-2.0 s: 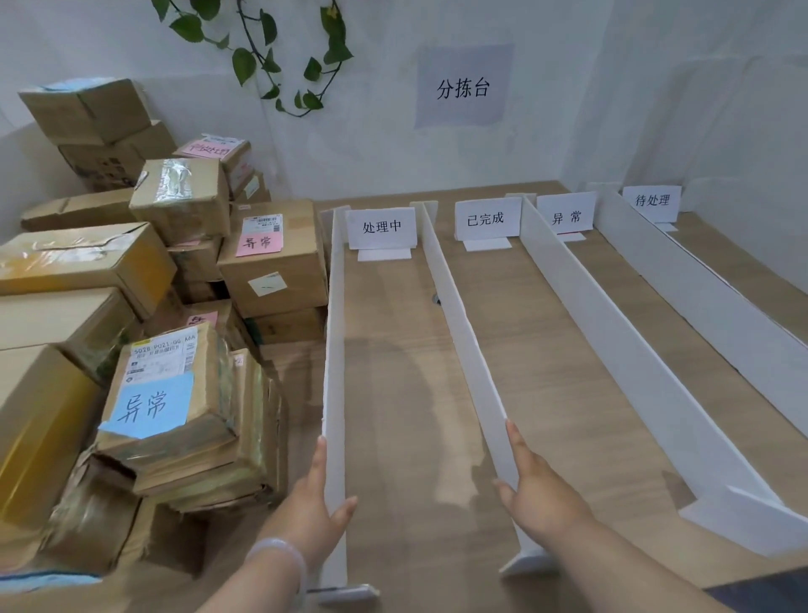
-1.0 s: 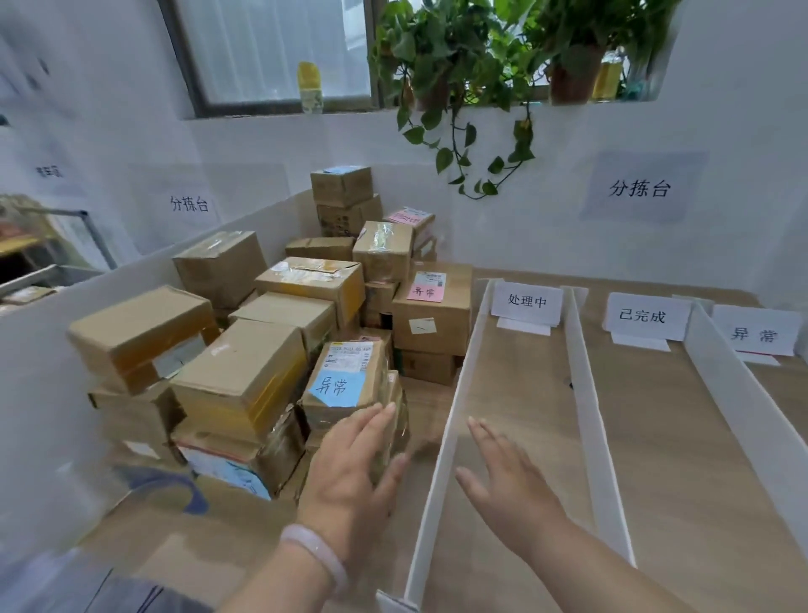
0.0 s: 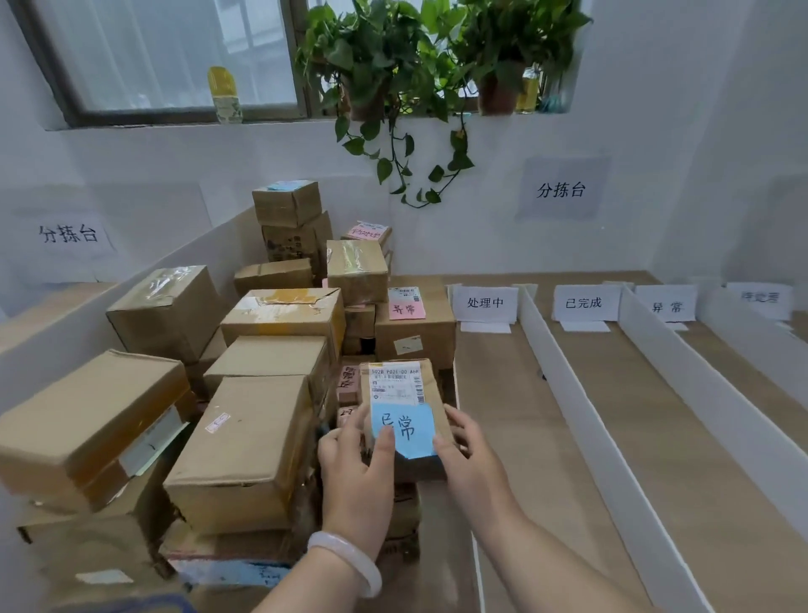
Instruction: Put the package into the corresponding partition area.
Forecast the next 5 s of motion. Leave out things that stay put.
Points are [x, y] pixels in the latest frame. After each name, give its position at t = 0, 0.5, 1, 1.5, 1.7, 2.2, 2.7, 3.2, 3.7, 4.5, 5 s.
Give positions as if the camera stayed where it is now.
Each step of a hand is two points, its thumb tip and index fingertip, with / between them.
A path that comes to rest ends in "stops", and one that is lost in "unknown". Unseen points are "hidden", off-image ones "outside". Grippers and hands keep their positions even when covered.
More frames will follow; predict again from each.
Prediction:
small taped cardboard box with blue 异常 note: [403, 416] [590, 434] outside outside outside outside outside [763, 392] [690, 340] [699, 344] [699, 344]
left hand: [385, 424]/[373, 400] [573, 461]/[575, 412] outside outside outside outside outside [790, 409]/[741, 384] [701, 346]/[672, 333] outside/[797, 374] [798, 589]/[682, 522]
right hand: [434, 434]/[440, 405] [633, 476]/[647, 435] outside outside outside outside outside outside outside outside outside/[756, 478]

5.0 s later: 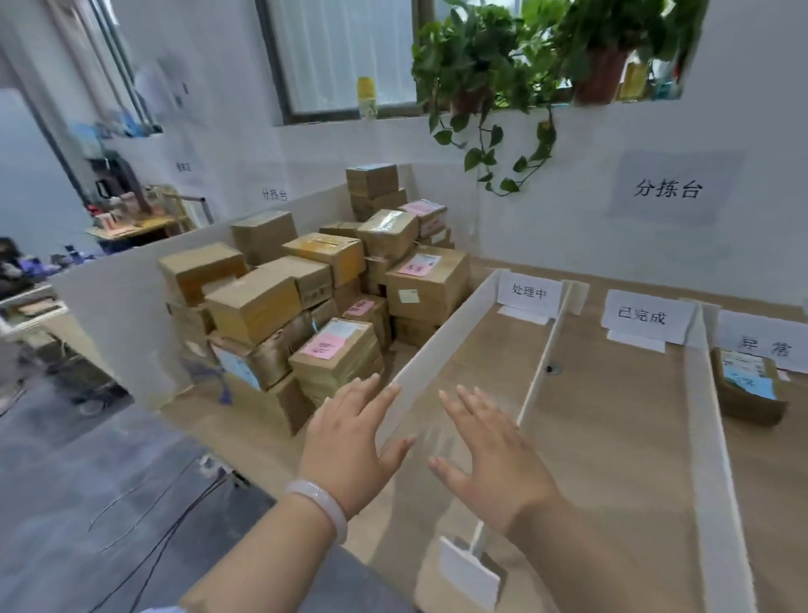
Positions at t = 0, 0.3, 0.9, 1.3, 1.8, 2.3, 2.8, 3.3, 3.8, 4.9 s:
yellow-taped box with blue 异常 note: [254, 305] [254, 305] [254, 305] [252, 302] [240, 267] [267, 284] [298, 303] [401, 383] [712, 574] outside
left hand: [412, 436]/[396, 393] [303, 414]/[290, 370] [237, 318]/[224, 293] [232, 297]/[229, 278] [223, 280]/[229, 252] [230, 280]/[243, 269] [258, 305]/[283, 272] [362, 389]/[384, 348] [655, 591]/[679, 505] outside
right hand: [430, 444]/[443, 378] [320, 431]/[335, 373] [248, 327]/[263, 296] [241, 305]/[268, 291] [195, 284]/[223, 263] [253, 287]/[277, 271] [282, 318]/[312, 289] [384, 399]/[437, 370] outside/[806, 590] outside

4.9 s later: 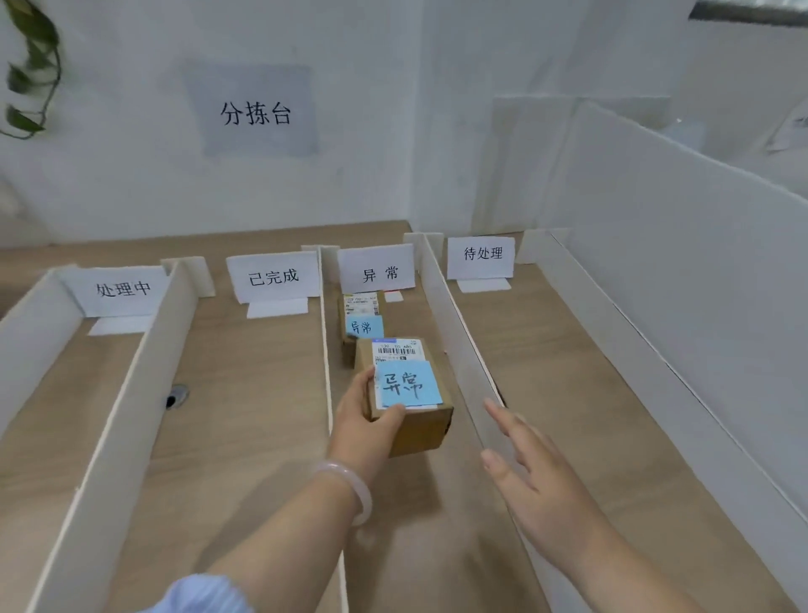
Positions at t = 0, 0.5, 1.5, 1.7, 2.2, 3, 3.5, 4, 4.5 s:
yellow-taped box with blue 异常 note: [403, 392] [375, 286] [369, 291] stops
left hand: [401, 403]/[383, 365] [364, 289]/[350, 265] [290, 485]/[268, 410] outside/[14, 560] unknown
right hand: [482, 451]/[483, 397] [476, 368]/[472, 326] [332, 522]/[321, 407] outside/[120, 529] unknown

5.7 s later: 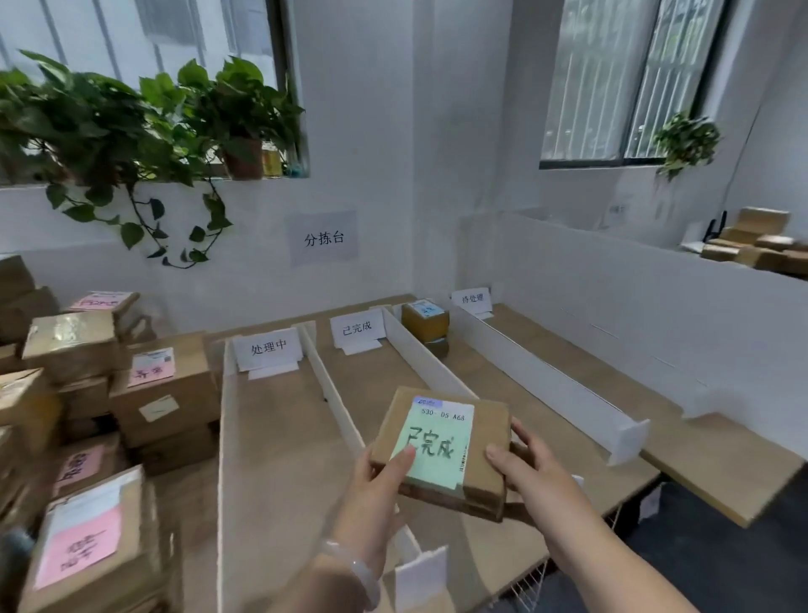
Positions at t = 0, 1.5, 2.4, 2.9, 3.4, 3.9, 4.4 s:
orange-taped box with green 已完成 note: [442, 450] [388, 403] [355, 353] stops
left hand: [417, 456]/[406, 440] [392, 405]/[371, 394] [365, 360]/[349, 347] [375, 375]/[353, 361] [122, 532]/[75, 483] outside outside
right hand: [487, 451]/[503, 417] [434, 355]/[425, 347] [427, 346]/[414, 337] [397, 367]/[379, 344] [164, 513]/[141, 454] outside outside

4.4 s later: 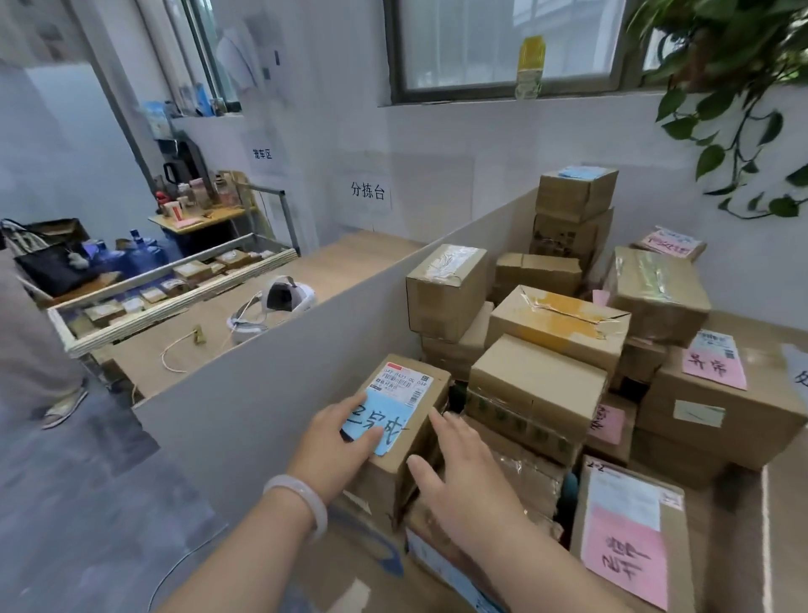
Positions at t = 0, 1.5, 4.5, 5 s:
cardboard box with blue 已完成 note: [393, 423] hidden outside outside

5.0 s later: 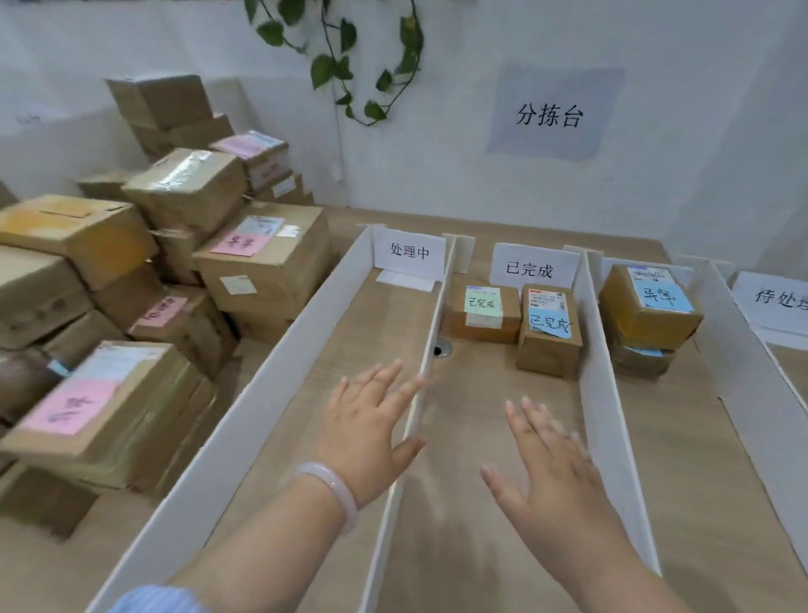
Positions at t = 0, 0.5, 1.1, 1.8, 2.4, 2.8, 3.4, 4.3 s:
box with green-printed tape and blue 异常 note: [35, 294] [35, 294] [35, 294] [35, 294] outside outside outside outside
left hand: [427, 445]/[424, 387] outside outside outside outside outside outside outside
right hand: [483, 455]/[511, 388] outside outside outside outside outside outside outside

